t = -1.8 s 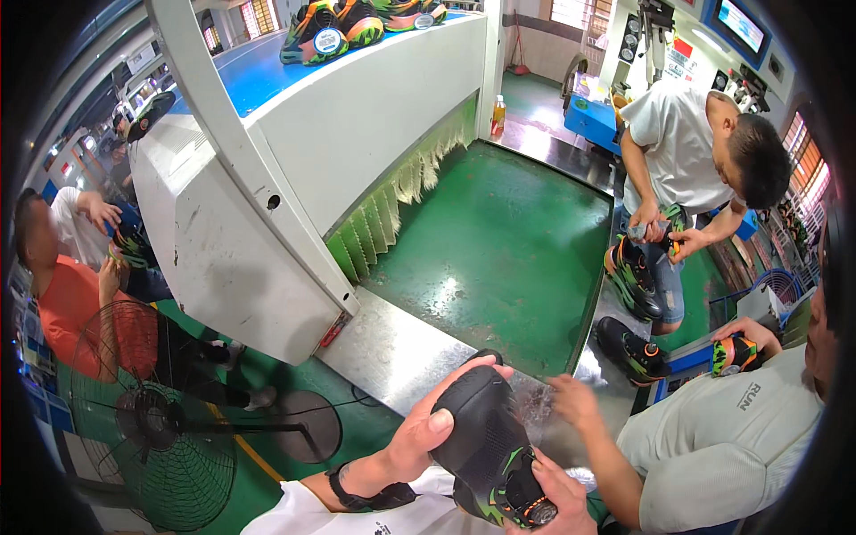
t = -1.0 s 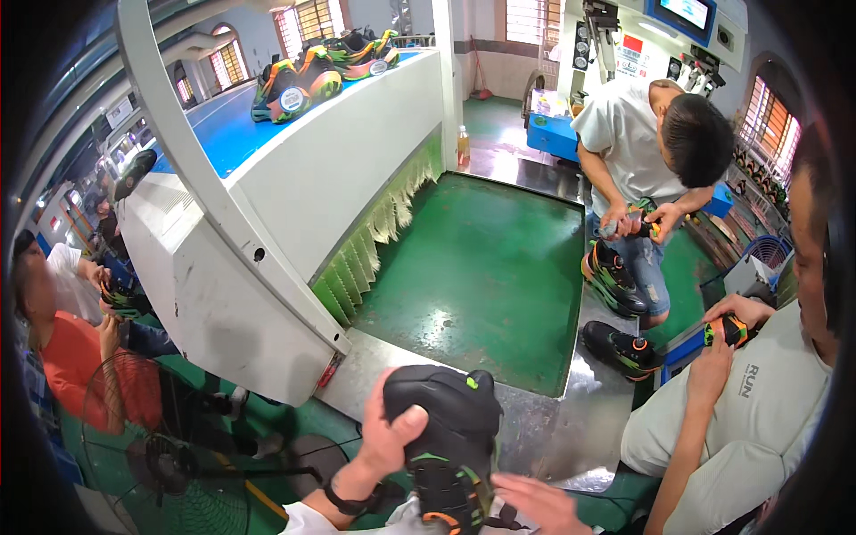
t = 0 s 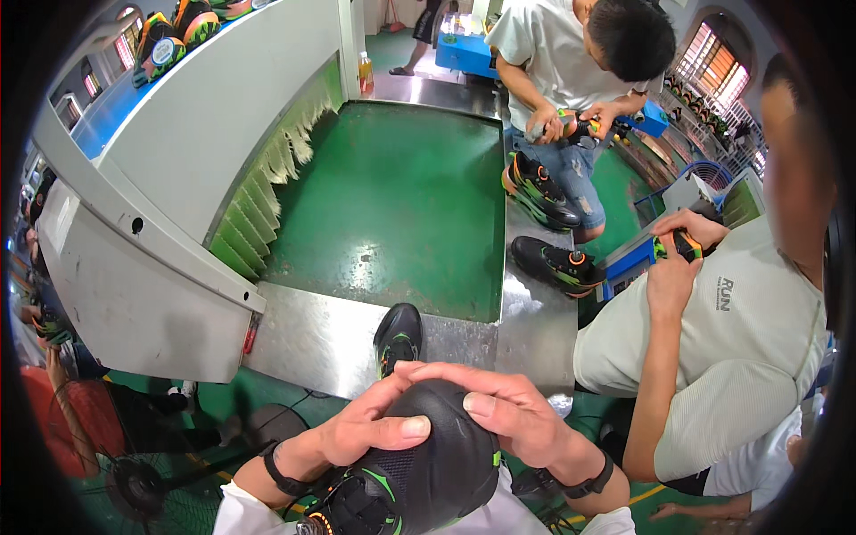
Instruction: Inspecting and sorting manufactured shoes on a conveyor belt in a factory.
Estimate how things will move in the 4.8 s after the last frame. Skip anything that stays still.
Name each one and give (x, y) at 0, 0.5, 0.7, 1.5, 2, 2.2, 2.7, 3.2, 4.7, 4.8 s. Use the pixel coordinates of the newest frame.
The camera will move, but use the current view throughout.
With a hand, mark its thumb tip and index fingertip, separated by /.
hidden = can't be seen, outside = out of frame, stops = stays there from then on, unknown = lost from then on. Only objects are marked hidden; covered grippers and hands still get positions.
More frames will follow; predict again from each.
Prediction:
black sneaker with green and orange accents: (415, 465) (406, 470) (406, 461) (424, 437) (433, 434) (436, 436) (435, 444) stops
left hand: (418, 425)/(456, 384) (448, 451)/(467, 402) (428, 421)/(451, 383) (455, 397)/(489, 359) (472, 387)/(498, 358) (469, 396)/(494, 368) (473, 403)/(485, 377) (483, 414)/(493, 377) stops
right hand: (472, 402)/(416, 374) (464, 426)/(425, 383) (446, 397)/(413, 368) (496, 402)/(448, 342) (501, 408)/(455, 342) (500, 407)/(455, 346) (487, 419)/(455, 355) (490, 409)/(452, 351) (499, 399)/(458, 351) (499, 400)/(455, 351)

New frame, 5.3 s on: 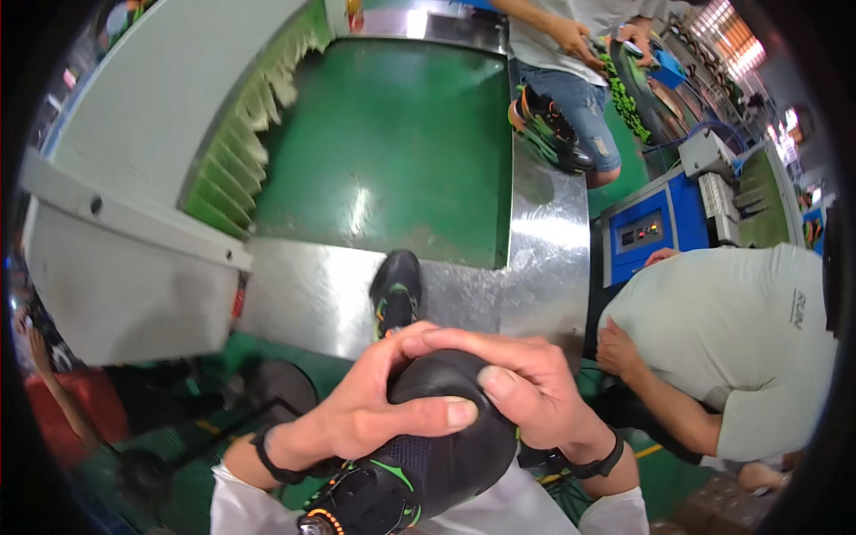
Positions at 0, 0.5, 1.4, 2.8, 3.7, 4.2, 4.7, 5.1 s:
black sneaker with green and orange accents: (415, 452) (390, 409) (380, 431) (354, 367) (398, 343) (410, 387) (484, 338) (453, 315)
black sneaker with green and orange accents: (396, 294) (396, 294) (396, 294) (396, 294) (396, 294) (396, 294) (396, 294) (397, 315)
left hand: (469, 409)/(470, 361) (314, 302)/(383, 281) (332, 390)/(369, 353) (281, 295)/(310, 282) (361, 299)/(370, 290) (388, 379)/(345, 326) (445, 378)/(406, 320) (435, 375)/(412, 365)
right hand: (484, 374)/(434, 333) (444, 448)/(408, 387) (420, 402)/(402, 390) (427, 384)/(425, 346) (474, 463)/(475, 381) (491, 454)/(488, 403) (506, 391)/(514, 353) (468, 357)/(477, 326)

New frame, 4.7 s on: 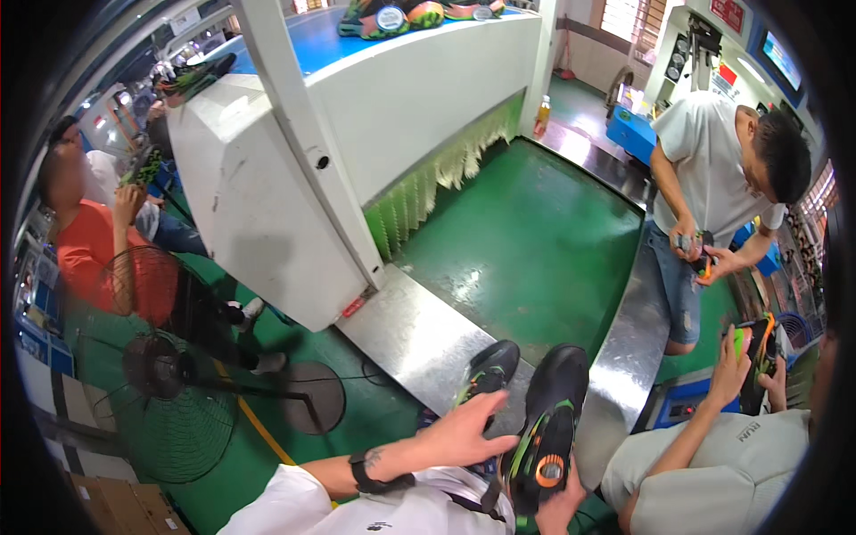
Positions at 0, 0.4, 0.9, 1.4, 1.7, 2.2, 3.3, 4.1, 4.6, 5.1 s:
black sneaker with green and orange accents: (546, 431) (519, 409) (507, 426) (475, 533) outside outside outside outside hidden hidden
black sneaker with green and orange accents: (484, 381) (481, 388) (468, 400) (407, 477) (372, 503) outside outside outside hidden hidden
left hand: (514, 442)/(506, 391) (485, 446)/(470, 431) (471, 458)/(466, 447) outside outside/(378, 525) outside outside outside unknown
right hand: (541, 475)/(560, 450) (512, 447)/(532, 427) (544, 443)/(555, 415) (528, 534)/(524, 477) outside/(454, 507) outside/(476, 526) outside outside unknown

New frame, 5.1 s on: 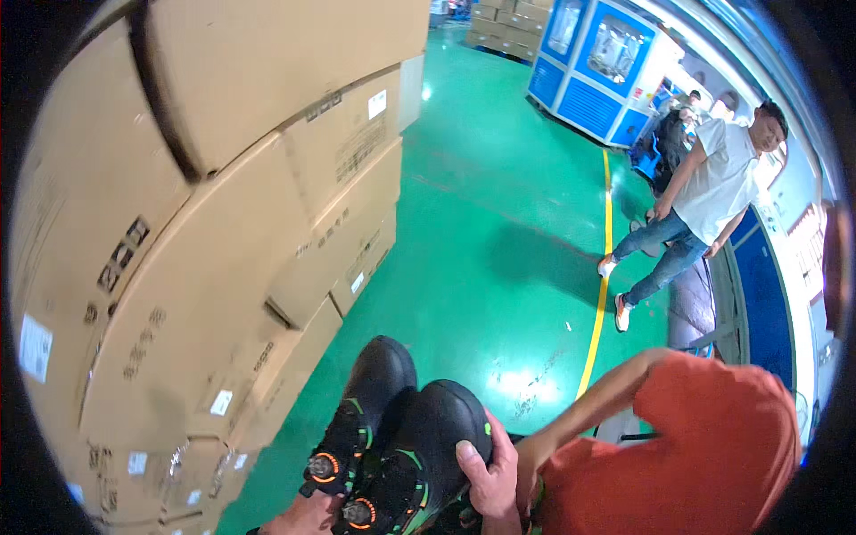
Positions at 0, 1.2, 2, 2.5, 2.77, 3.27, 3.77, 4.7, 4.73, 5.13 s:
black sneaker with green and orange accents: (417, 465) (511, 209) (564, 123) (579, 108) (600, 103) (625, 97) (647, 105) (684, 144) stops
black sneaker with green and orange accents: (361, 421) (480, 187) (553, 103) (569, 94) (592, 89) (614, 93) (644, 105) (683, 137) stops
left hand: (356, 508)/(358, 473) (432, 235)/(445, 224) (548, 122)/(548, 121) (567, 106)/(564, 108) (586, 98)/(585, 97) (605, 97)/(606, 97) (632, 101)/(634, 103) (675, 137)/(677, 139) (677, 138)/(679, 139) (680, 135)/(684, 136)
right hand: (462, 444)/(475, 409) (565, 166)/(572, 179) (599, 119)/(603, 125) (607, 104)/(607, 110) (611, 103)/(611, 108) (639, 97)/(640, 97) (654, 105)/(659, 108) (676, 137)/(678, 142) stops

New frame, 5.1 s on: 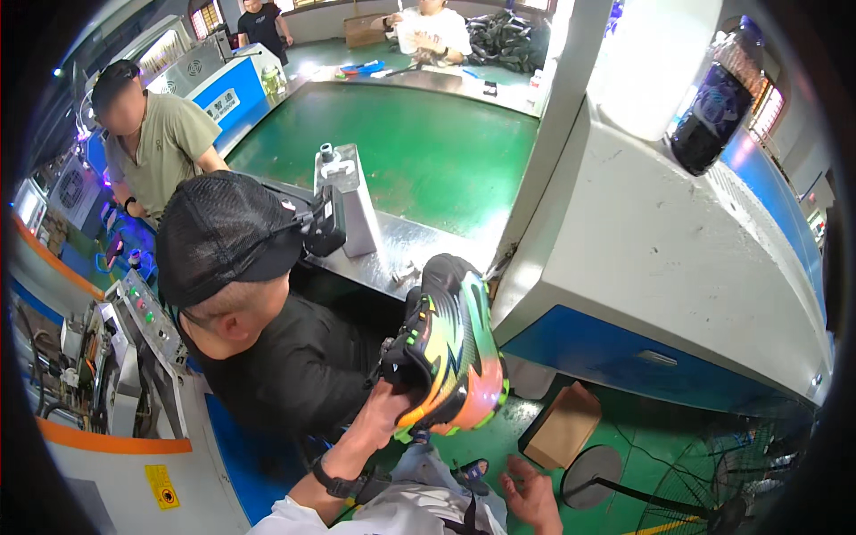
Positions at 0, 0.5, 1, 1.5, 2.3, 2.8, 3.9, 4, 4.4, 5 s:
black sneaker with green and orange accents: (452, 350) (468, 417) (455, 292) (451, 240) (429, 253) (430, 252) hidden hidden hidden hidden
black sneaker with green and orange accents: (405, 334) (423, 385) (393, 268) (414, 206) (400, 231) (400, 230) hidden hidden hidden hidden
left hand: (406, 413)/(423, 392) (413, 475)/(430, 461) (417, 351)/(419, 342) (419, 249)/(413, 244) (412, 258)/(400, 254) (418, 268)/(401, 256) (490, 525)/(491, 521) (486, 529)/(486, 527) outside outside
right hand: (503, 478)/(510, 461) (502, 470)/(508, 452) (497, 469)/(505, 454) (508, 488)/(514, 478) (501, 489)/(511, 480) (494, 507)/(501, 499) unknown

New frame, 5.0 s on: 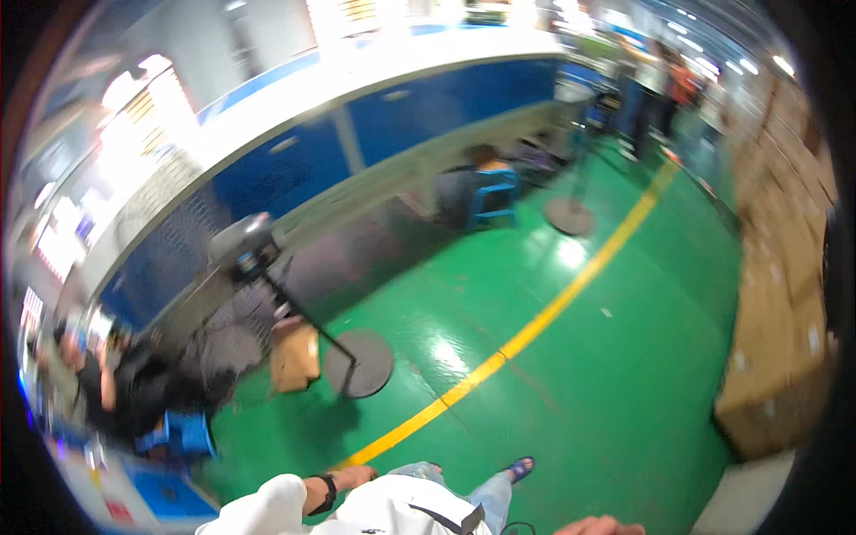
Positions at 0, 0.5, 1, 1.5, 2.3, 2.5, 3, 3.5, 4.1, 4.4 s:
left hand: (382, 482)/(381, 476) outside/(507, 534) (516, 530)/(508, 528) (509, 513)/(502, 510) (562, 397)/(553, 400) (530, 373)/(517, 374) (531, 440)/(517, 443) outside outside (191, 507)/(193, 504)
right hand: outside (810, 369)/(800, 382) (803, 375)/(791, 377) (788, 334)/(781, 342) (671, 262)/(669, 261) (656, 279)/(652, 282) (598, 380)/(594, 383) (367, 522)/(372, 520) (167, 447)/(169, 448) (121, 381)/(122, 383)

